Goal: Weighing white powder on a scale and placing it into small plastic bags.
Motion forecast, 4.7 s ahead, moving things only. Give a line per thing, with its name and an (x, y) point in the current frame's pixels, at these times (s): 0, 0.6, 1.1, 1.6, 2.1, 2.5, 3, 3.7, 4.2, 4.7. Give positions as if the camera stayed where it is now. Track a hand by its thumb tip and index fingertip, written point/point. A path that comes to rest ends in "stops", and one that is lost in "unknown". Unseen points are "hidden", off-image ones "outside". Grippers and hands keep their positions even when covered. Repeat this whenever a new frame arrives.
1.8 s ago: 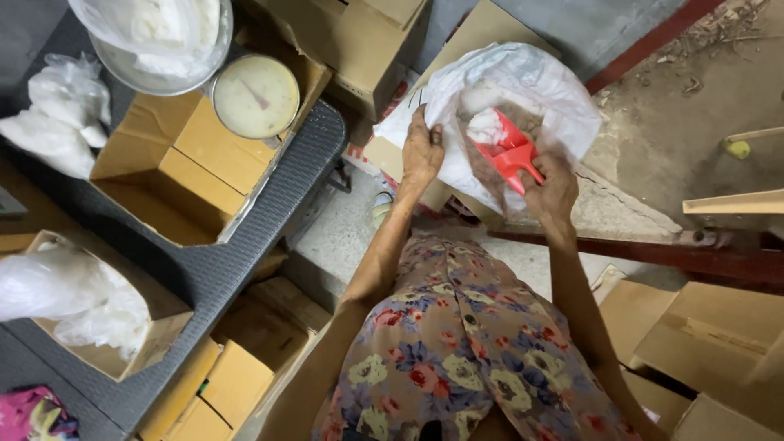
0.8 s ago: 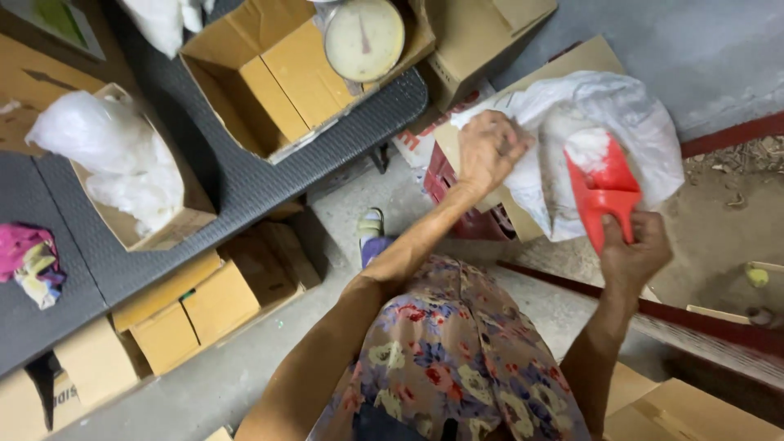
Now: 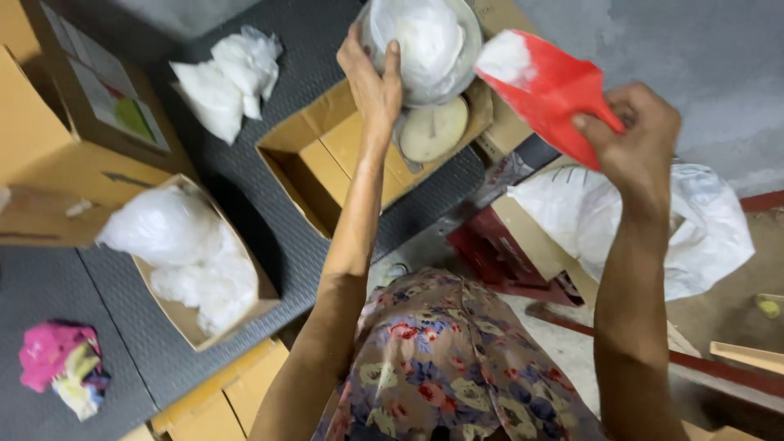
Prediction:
red plastic scoop: (554, 93) (446, 47) (455, 34) (439, 38) (476, 21) (676, 135) (682, 218) (639, 228) (621, 189) (641, 201)
clear bag of white powder: (416, 39) (423, 59) (427, 61) (424, 61) (421, 46) (396, 7) stops
white woven sack: (649, 227) (649, 227) (649, 227) (649, 227) (649, 227) (649, 227) (716, 172) (713, 179) (725, 189) (700, 164)
left hand: (390, 46)/(357, 22) (396, 12)/(405, 8) (395, 14)/(405, 11) (394, 9)/outside (380, 14)/outside (479, 60)/(468, 34) (602, 171)/(577, 139) (605, 193)/(575, 160) (603, 201)/(591, 166) (589, 183)/(570, 154)
right hand: (580, 120)/(597, 111) (465, 61)/(462, 42) (489, 30)/(474, 30) (474, 32)/(454, 26) (507, 39)/(515, 24) (702, 158)/(727, 157) (701, 233)/(712, 231) (647, 244)/(659, 231) (625, 198)/(635, 189) (651, 225)/(665, 224)

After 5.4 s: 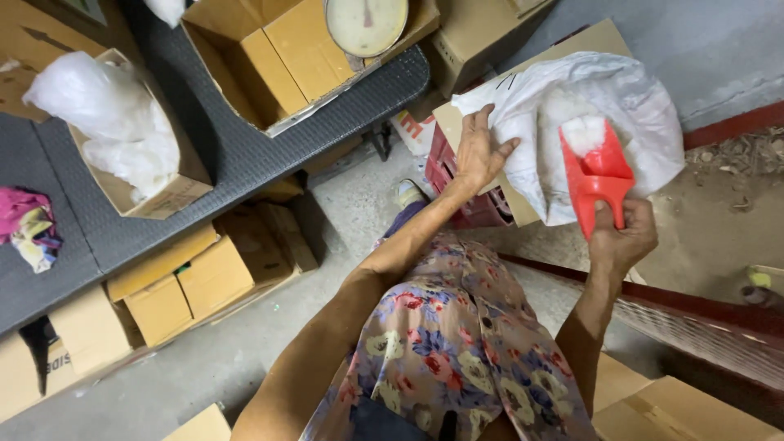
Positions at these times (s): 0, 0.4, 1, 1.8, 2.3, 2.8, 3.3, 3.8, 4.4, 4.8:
red plastic scoop: (595, 169) (567, 162) (352, 42) outside outside outside (450, 62) (554, 167) (585, 150) (608, 141)
white woven sack: (582, 129) (540, 133) (422, 152) stops
left hand: (515, 142)/(489, 105) (473, 162)/(491, 117) (289, 22)/outside outside outside outside (295, 25)/(273, 6) (515, 210)/(548, 174) (547, 185)/(587, 157) (516, 123)/(531, 84)
right hand: (602, 202)/(616, 206) (583, 196)/(597, 198) (454, 85)/(465, 82) outside outside unknown

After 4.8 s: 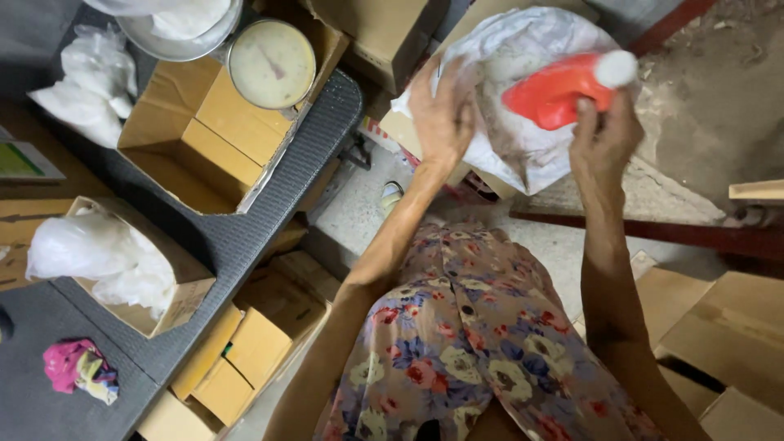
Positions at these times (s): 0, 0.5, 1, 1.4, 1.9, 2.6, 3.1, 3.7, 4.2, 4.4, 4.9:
red plastic scoop: (564, 91) (569, 87) (544, 108) (504, 133) (452, 140) (142, 254) stops
clear bag of white powder: (178, 12) (178, 12) (178, 12) (178, 12) (178, 12) (178, 12) (202, 39) (154, 22) (168, 31) (161, 18) (162, 25)
white woven sack: (521, 96) (526, 97) (538, 89) (501, 94) (81, 228) stops
left hand: (470, 99)/(466, 59) (467, 125)/(440, 108) (471, 120)/(445, 103) (463, 118)/(442, 101) (462, 119)/(461, 103) (171, 118)/(147, 102) (84, 54)/(100, 44) outside outside outside outside
right hand: (586, 100)/(596, 90) (589, 114)/(595, 95) (567, 118)/(568, 102) (552, 150)/(539, 140) (509, 123)/(515, 100) (283, 74)/(278, 47) (180, 26)/(177, 5) outside outside outside (196, 67)/outside

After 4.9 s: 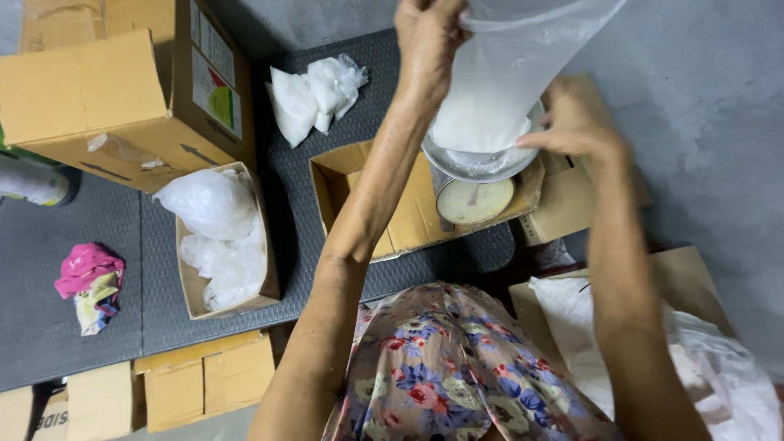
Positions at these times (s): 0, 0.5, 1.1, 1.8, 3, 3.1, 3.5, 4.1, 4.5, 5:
clear bag of white powder: (490, 92) (495, 129) (496, 132) (518, 131) (499, 129) (528, 116) (510, 179) (484, 153) (489, 147) (484, 142)
left hand: outside (557, 31)/(564, 8) (511, 151)/(506, 99) (513, 126)/(519, 115) (514, 101)/(509, 96) (535, 93)/(533, 87) (544, 141)/(540, 134) (463, 124)/(465, 127) (472, 134)/(477, 141) (485, 147)/(485, 139)
right hand: (511, 145)/(530, 77) (475, 112)/(489, 69) (480, 109)/(484, 79) (659, 33)/(683, 9) (524, 193)/(513, 198) (501, 199)/(497, 211) (577, 101)/(562, 107) (551, 114)/(549, 106) (469, 156)/(476, 142) (496, 143)/(503, 141)

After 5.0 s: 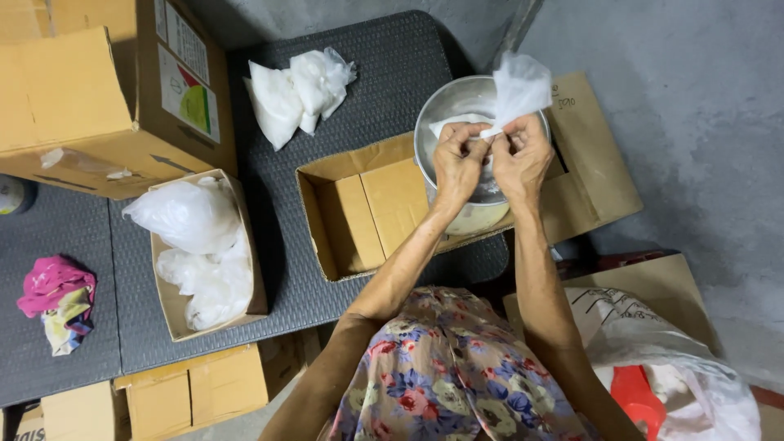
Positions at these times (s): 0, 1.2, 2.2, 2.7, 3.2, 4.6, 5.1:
clear bag of white powder: (478, 132) (481, 135) (497, 142) (493, 130) (441, 134) (364, 97) (351, 101)
left hand: (489, 137)/(489, 128) (483, 126)/(488, 131) (495, 143)/(490, 134) (481, 144)/(482, 131) (362, 203)/(371, 167) (339, 114)/(314, 107) (329, 159)/(334, 156)
right hand: (499, 132)/(506, 130) (506, 127)/(505, 125) (513, 123)/(514, 121) (487, 144)/(493, 130) (419, 170)/(416, 151) (350, 78)/(346, 73) (347, 153)/(342, 141)

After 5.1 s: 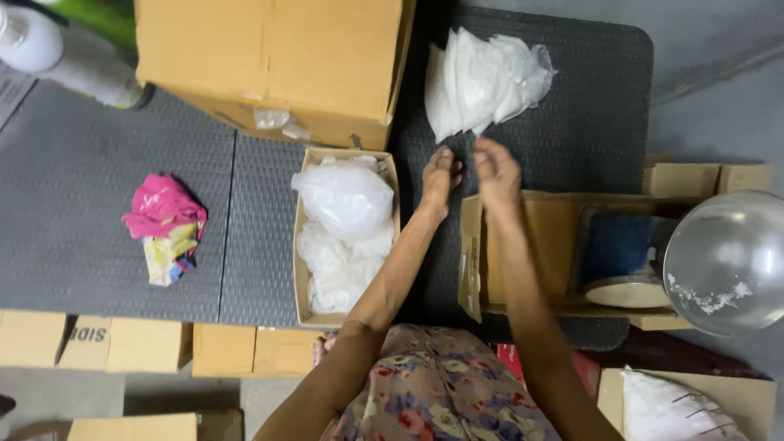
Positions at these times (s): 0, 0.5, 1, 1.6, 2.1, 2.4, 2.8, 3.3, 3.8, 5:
empty clear plastic bag: hidden hidden hidden hidden hidden hidden hidden (304, 253) (275, 262) (420, 304)
left hand: (448, 151)/(450, 146) (503, 219)/(513, 196) (431, 249)/(430, 232) (335, 269)/(341, 261) (339, 283)/(334, 272) (336, 280)/(335, 269) (322, 238)/(324, 223) (306, 273)/(306, 265) (258, 265)/(258, 256) (377, 283)/(381, 277)
right hand: (479, 158)/(477, 141) (498, 269)/(507, 218) (487, 271)/(485, 258) (418, 292)/(415, 283) (294, 291)/(286, 259) (332, 251)/(330, 244) (309, 282)/(303, 254) (332, 276)/(326, 270) (334, 284)/(325, 268) (460, 307)/(445, 301)

